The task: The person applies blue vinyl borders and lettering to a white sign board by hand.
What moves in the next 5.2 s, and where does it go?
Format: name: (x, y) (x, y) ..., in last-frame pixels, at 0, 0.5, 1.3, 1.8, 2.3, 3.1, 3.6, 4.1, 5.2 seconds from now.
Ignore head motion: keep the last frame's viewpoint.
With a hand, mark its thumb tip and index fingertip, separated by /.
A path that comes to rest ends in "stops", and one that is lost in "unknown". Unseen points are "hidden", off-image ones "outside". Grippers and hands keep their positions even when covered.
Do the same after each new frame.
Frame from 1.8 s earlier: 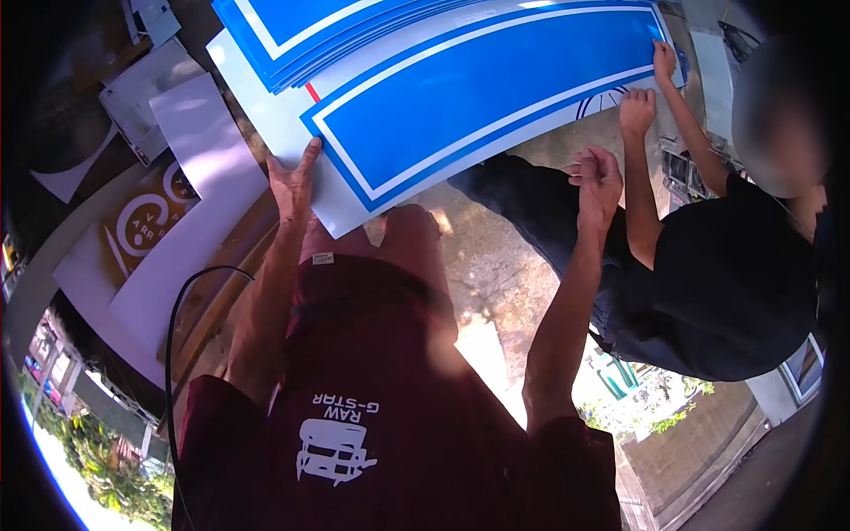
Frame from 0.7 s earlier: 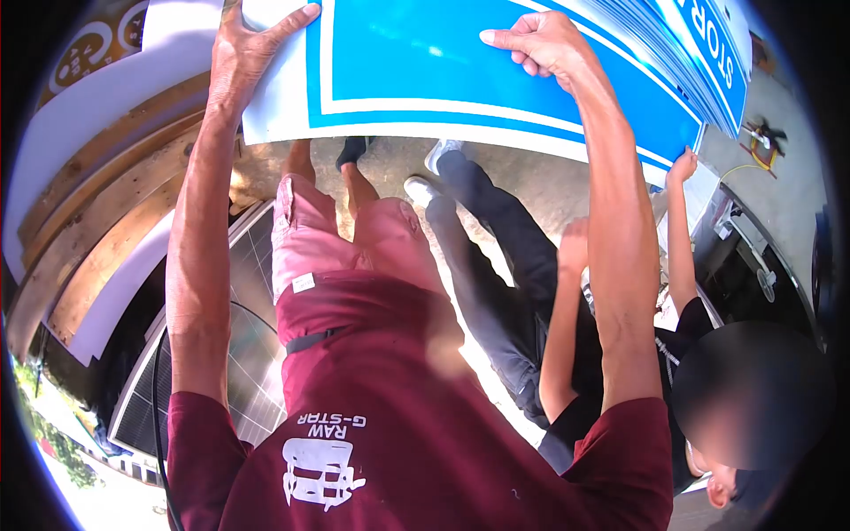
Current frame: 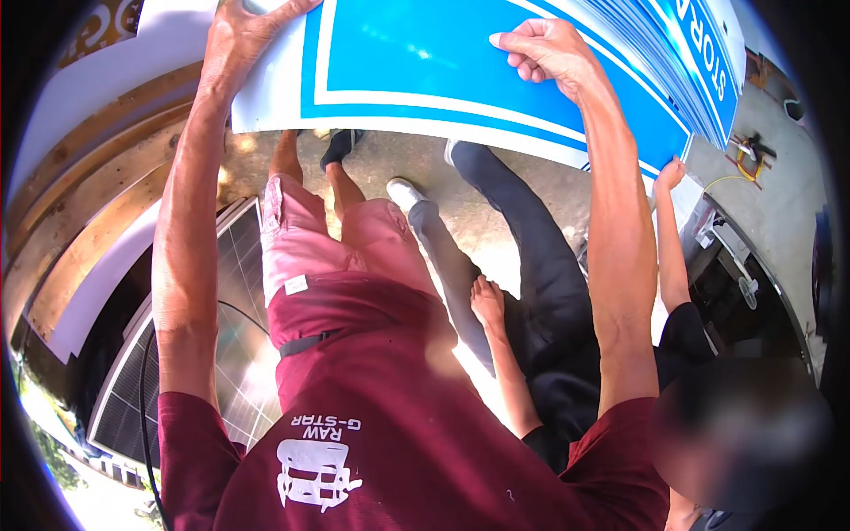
left hand: outside outside outside outside outside outside outside outside (413, 69)/(404, 10)

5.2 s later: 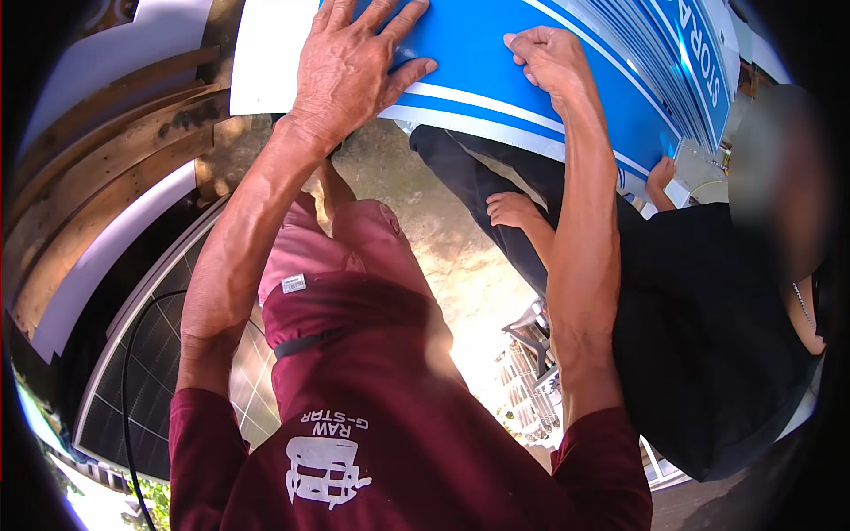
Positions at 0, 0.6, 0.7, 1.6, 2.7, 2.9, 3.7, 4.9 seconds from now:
thin strip of clear film: hidden hidden hidden (513, 51) (537, 66) (542, 69) (569, 82) (599, 100)
right hand: (503, 38)/(511, 45) (516, 48)/(525, 49) (517, 48)/(525, 50) (500, 46)/(523, 45) (538, 63)/(555, 54) (542, 65)/(562, 55) (571, 79)/(586, 71) (601, 98)/(616, 93)

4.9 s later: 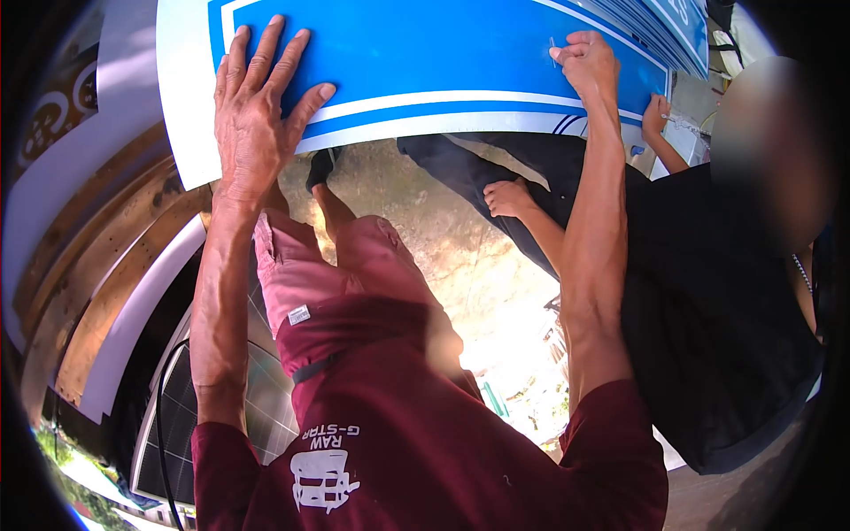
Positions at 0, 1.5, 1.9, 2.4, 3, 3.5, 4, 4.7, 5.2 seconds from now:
thin strip of clear film: (552, 52) (573, 54) (580, 55) (593, 60) hidden hidden hidden hidden hidden
right hand: (553, 49)/(569, 39) (574, 53)/(587, 44) (578, 54)/(592, 46) (590, 44)/(601, 48) (597, 61)/(609, 60) (591, 113)/(595, 112) (506, 141)/(517, 132) (518, 135)/(538, 107) (513, 77)/(553, 53)

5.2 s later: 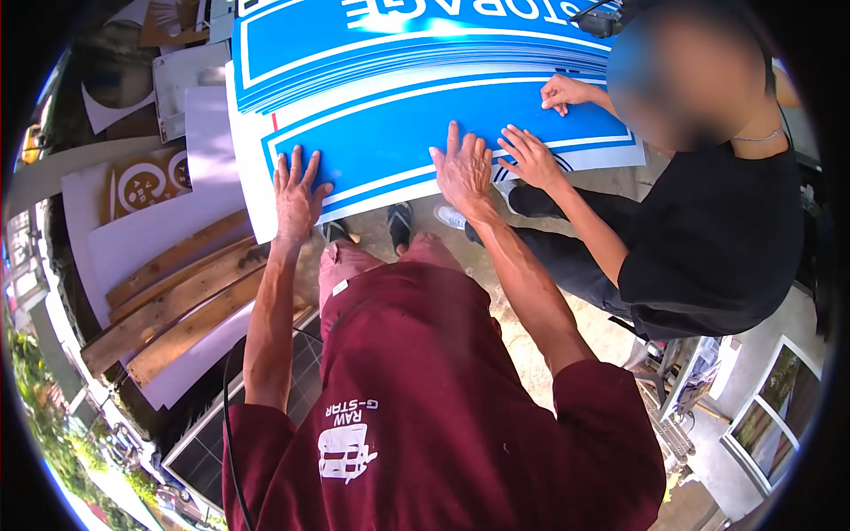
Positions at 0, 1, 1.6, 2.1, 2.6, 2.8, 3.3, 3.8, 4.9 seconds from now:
right hand: (434, 151)/(455, 124) (439, 148)/(458, 122) (438, 148)/(459, 123) (453, 184)/(465, 161) (477, 209)/(485, 189) (479, 225)/(484, 211) (489, 192)/(495, 177) (492, 207)/(499, 192) (497, 222)/(504, 211)

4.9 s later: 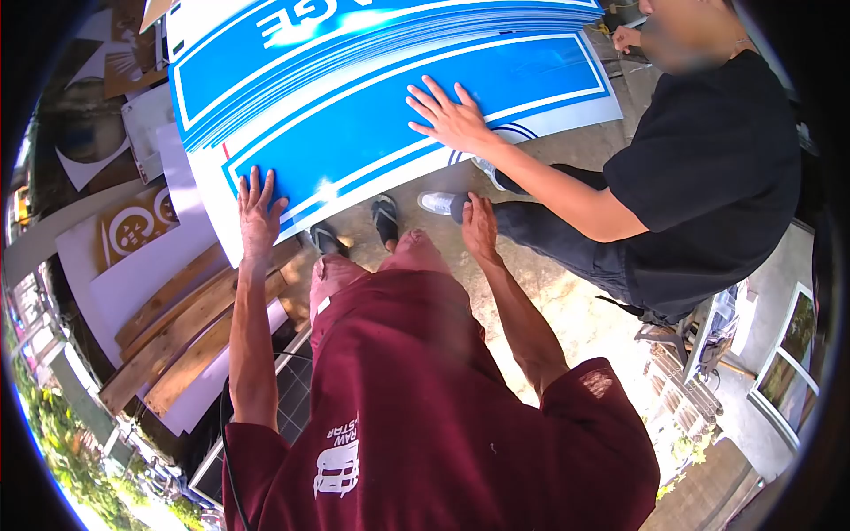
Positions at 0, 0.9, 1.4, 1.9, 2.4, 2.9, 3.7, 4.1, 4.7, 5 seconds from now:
right hand: (465, 204)/(471, 192) (475, 210)/(479, 200) (478, 215)/(482, 205) (484, 213)/(485, 205) (485, 219)/(487, 211) (480, 229)/(481, 225) (420, 264)/(422, 270) (402, 265)/(403, 271) (459, 161)/(475, 149) (480, 127)/(498, 118)

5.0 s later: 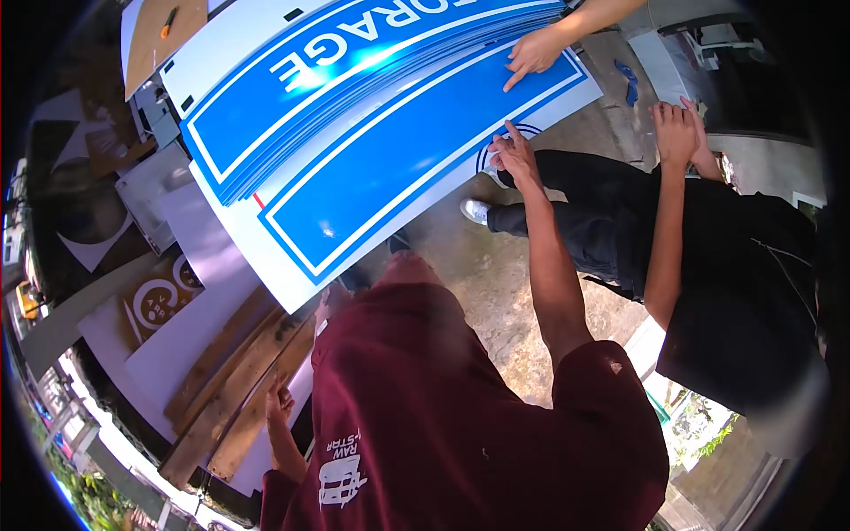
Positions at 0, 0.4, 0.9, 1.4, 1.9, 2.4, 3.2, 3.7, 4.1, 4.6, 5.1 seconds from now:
blank blue sign panel with white border: (414, 149) (414, 149) (414, 149) (414, 149) (427, 133) (442, 150) (488, 206) (535, 225) (513, 263) (421, 297) (386, 281)
left hand: (275, 374)/(285, 373) (303, 363)/(310, 360) (307, 307)/(298, 297) (338, 187)/(329, 169) (360, 151)/(339, 131) (367, 158)/(361, 157) (423, 220)/(415, 223) (487, 232)/(478, 218) (478, 292)/(489, 286) (389, 361)/(400, 355) (346, 360)/(352, 348)
right hand: (495, 136)/(506, 124) (501, 154)/(498, 154) (512, 147)/(509, 148) (509, 146)/(506, 144) (497, 167)/(493, 166) (480, 168)/(470, 169) (548, 206)/(538, 201) (581, 258)/(573, 262) (575, 304)/(568, 308) (498, 289)/(496, 287) (389, 240)/(400, 239)

